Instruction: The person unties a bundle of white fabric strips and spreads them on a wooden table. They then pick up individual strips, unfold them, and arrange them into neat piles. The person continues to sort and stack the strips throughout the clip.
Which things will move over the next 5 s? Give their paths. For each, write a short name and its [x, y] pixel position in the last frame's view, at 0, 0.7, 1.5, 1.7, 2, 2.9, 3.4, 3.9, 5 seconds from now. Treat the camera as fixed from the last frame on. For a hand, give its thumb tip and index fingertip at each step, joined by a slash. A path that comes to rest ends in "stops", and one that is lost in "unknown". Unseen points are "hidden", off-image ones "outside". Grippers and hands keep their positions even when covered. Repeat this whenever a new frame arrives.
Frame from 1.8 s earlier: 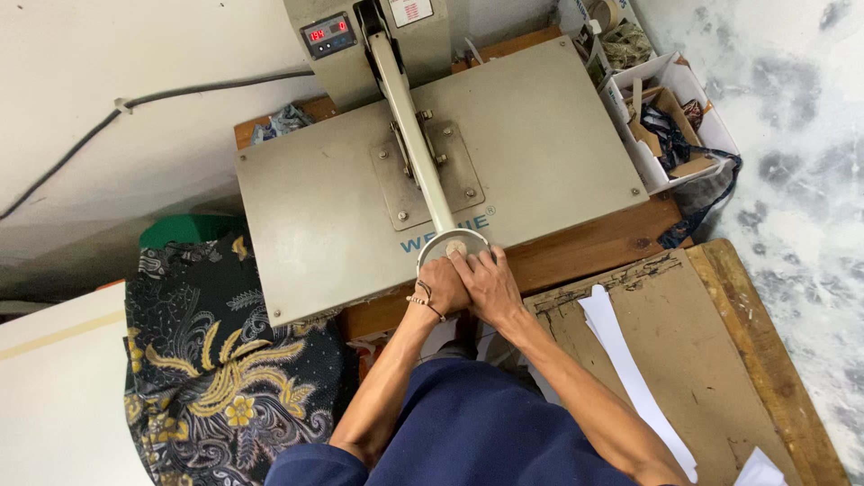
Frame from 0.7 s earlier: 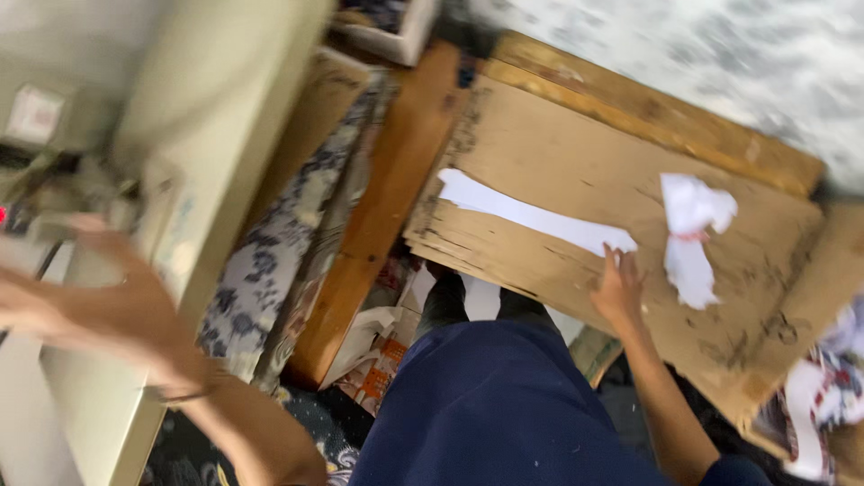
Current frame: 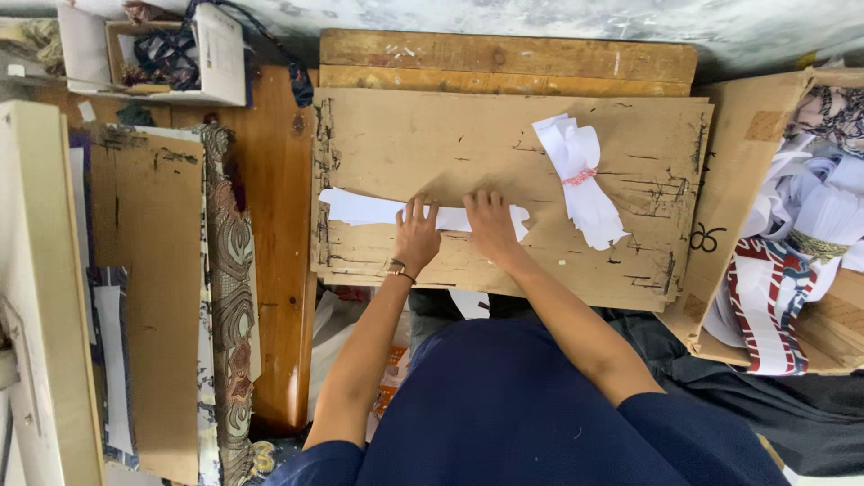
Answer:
pink patterned fabric tie: [579, 177] [579, 177] [585, 180] [583, 185] [588, 181] [571, 182] [567, 180] [595, 180] [533, 192]
left hand: [434, 231]/[434, 202] [538, 224]/[540, 194] [575, 184]/[584, 173] [573, 183]/[582, 176] [576, 181]/[582, 175] [567, 180]/[567, 175] [572, 181]/[565, 179] [544, 174]/[531, 185] [531, 195]/[520, 178]
right hand: [476, 230]/[470, 201] [603, 177]/[608, 159] [600, 178]/[599, 173] [597, 181]/[599, 179] [611, 176]/[611, 175] [592, 177]/[598, 170] [591, 175]/[596, 169] [629, 170]/[662, 160] [592, 150]/[600, 138]

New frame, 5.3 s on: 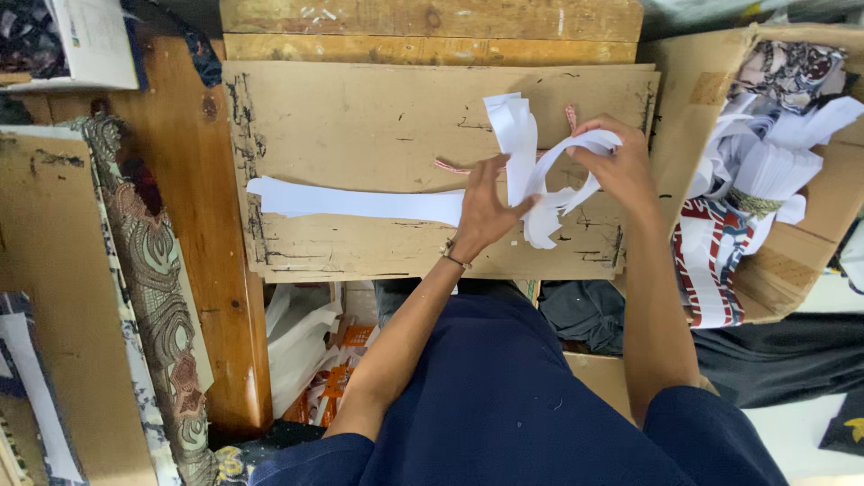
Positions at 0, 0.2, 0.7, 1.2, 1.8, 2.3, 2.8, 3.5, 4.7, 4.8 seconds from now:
bunch of wide white fabric strips: [583, 140] [606, 162] [676, 138] [474, 204] [386, 228] [363, 200] [323, 230] [343, 211] [463, 186] [459, 177]
left hand: [534, 200]/[507, 158] [595, 207]/[590, 147] [629, 174]/[619, 154] [419, 199]/[420, 171] [334, 182]/[310, 153] [302, 142]/[307, 140] [233, 146]/[265, 141] [260, 149]/[257, 113] [343, 169]/[359, 184] [366, 181]/[386, 192]
right hand: [571, 154]/[575, 139] [594, 177]/[599, 158] [695, 170]/[707, 142] [568, 254]/[537, 219] [422, 268]/[406, 232] [382, 268]/[378, 235] [368, 283]/[369, 263] [412, 267]/[409, 251] [497, 236]/[501, 188] [469, 242]/[473, 183]

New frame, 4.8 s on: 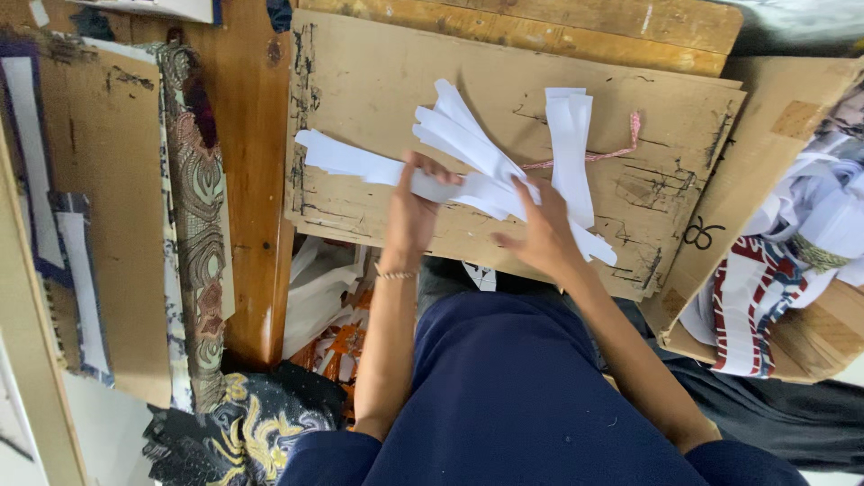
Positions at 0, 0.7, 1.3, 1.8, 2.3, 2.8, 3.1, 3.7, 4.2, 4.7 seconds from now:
bunch of wide white fabric strips: [502, 169] [478, 159] [478, 159] [478, 159] [478, 159] [478, 159] [492, 166] [510, 170] [518, 174] [534, 164]
long narrow white fabric strip: [473, 189] [434, 150] [455, 75] [459, 54] [444, 45] [436, 36] stops
left hand: [409, 155]/[426, 170] [336, 89]/[371, 103] [357, 54]/[365, 40] [349, 34]/[354, 41] [329, 39]/[330, 35] [319, 62]/[327, 61] [441, 143]/[440, 110] [461, 161]/[474, 135] [464, 159]/[478, 133] [490, 191]/[477, 187]
right hand: [498, 235]/[515, 177] [517, 215]/[529, 202] [555, 96]/[561, 80] [570, 76]/[583, 75] [555, 69]/[551, 55] [546, 146]/[556, 129] [506, 206]/[528, 174] [521, 213]/[536, 190] [528, 213]/[540, 190] [537, 218]/[550, 200]

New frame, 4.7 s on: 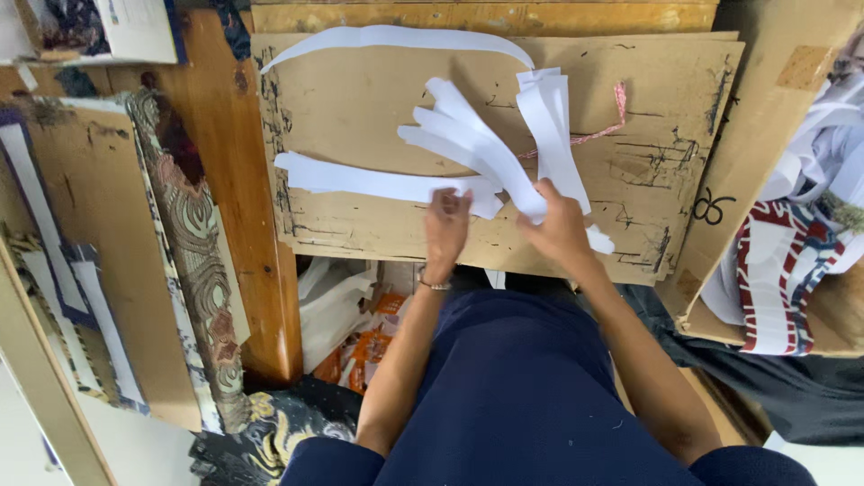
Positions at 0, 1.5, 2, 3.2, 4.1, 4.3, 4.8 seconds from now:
bunch of wide white fabric strips: [499, 162] [511, 165] [516, 158] [517, 126] [485, 183] [470, 176] [446, 170]
long narrow white fabric strip: hidden hidden hidden [589, 133] [586, 101] stops
left hand: [471, 192]/[459, 189] [524, 173]/[529, 165] [522, 155]/[518, 165] [530, 131]/[524, 124] [463, 146]/[476, 135] [452, 142]/[464, 127] [355, 129]/[350, 106]
right hand: [521, 214]/[533, 194] [638, 177]/[664, 144] [593, 229]/[593, 211] [663, 157]/[653, 168] [580, 187]/[575, 164] [514, 217]/[512, 198] [529, 212]/[528, 202]

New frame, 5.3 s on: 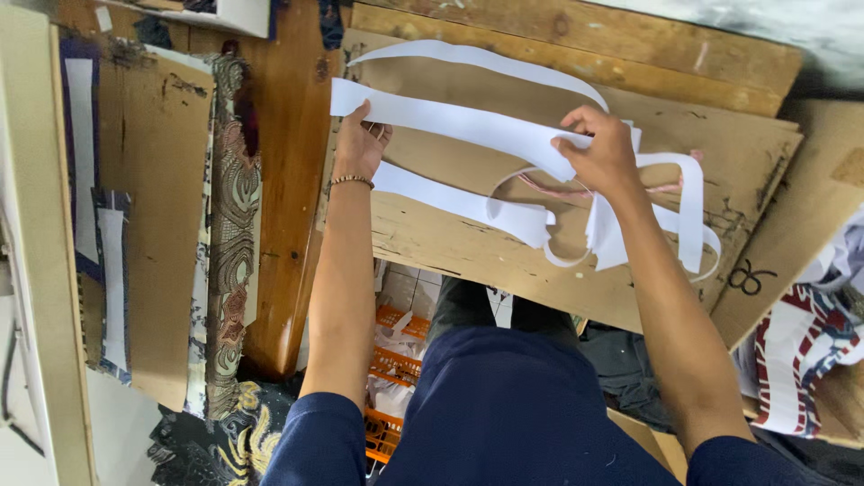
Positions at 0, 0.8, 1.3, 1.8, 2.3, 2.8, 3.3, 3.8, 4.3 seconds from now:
bunch of wide white fabric strips: [473, 127] [460, 121] [448, 113] stops
long narrow white fabric strip: [486, 59] [495, 67] [465, 77] [431, 114] [424, 120] [443, 117] [443, 117] [443, 117] hidden
long narrow white fabric strip: [668, 159] [668, 159] [668, 159] [668, 159] [668, 159] [670, 164] [680, 157] [714, 185] [508, 112]
left hand: [368, 104]/[368, 96] [387, 107]/[368, 106] [400, 32]/[424, 34] [345, 83]/[353, 75] [333, 96]/[323, 99] [500, 140]/[488, 115] [626, 177]/[644, 136] [622, 176]/[630, 171] [407, 88]/[397, 79]
right hand: [556, 146]/[568, 130] [457, 91]/[459, 46] [441, 83]/[441, 63] [459, 130]/[486, 108] [490, 130]/[506, 102] [703, 192]/[729, 150] [714, 201]/[717, 194] [804, 211]/[797, 211] [630, 136]/[629, 126]

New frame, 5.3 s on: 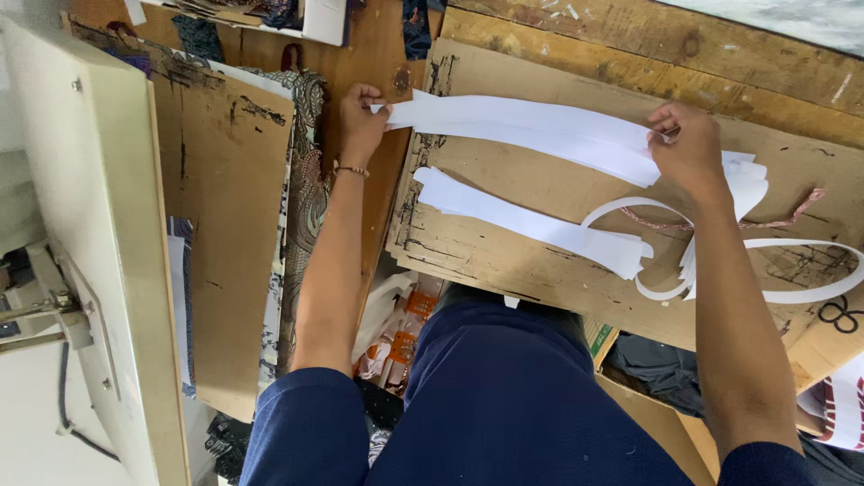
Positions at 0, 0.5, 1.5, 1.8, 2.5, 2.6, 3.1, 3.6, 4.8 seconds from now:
long narrow white fabric strip: hidden hidden hidden hidden [562, 210] [559, 221] [688, 251] [817, 304] [766, 226]
left hand: [390, 107]/[380, 96] [383, 115]/[370, 108] [382, 116]/[365, 112] [502, 148]/[493, 150] [552, 137]/[557, 162] [525, 141]/[530, 150] [677, 193]/[685, 192] [827, 284]/[815, 298] [607, 214]/[598, 200]
right hand: [650, 136]/[652, 120] [653, 138]/[661, 116] [639, 165]/[644, 163] [639, 170]/[645, 167] [598, 241]/[606, 236] [605, 274]/[614, 269] [723, 346]/[729, 343] [803, 382]/[800, 360] [743, 229]/[771, 215]

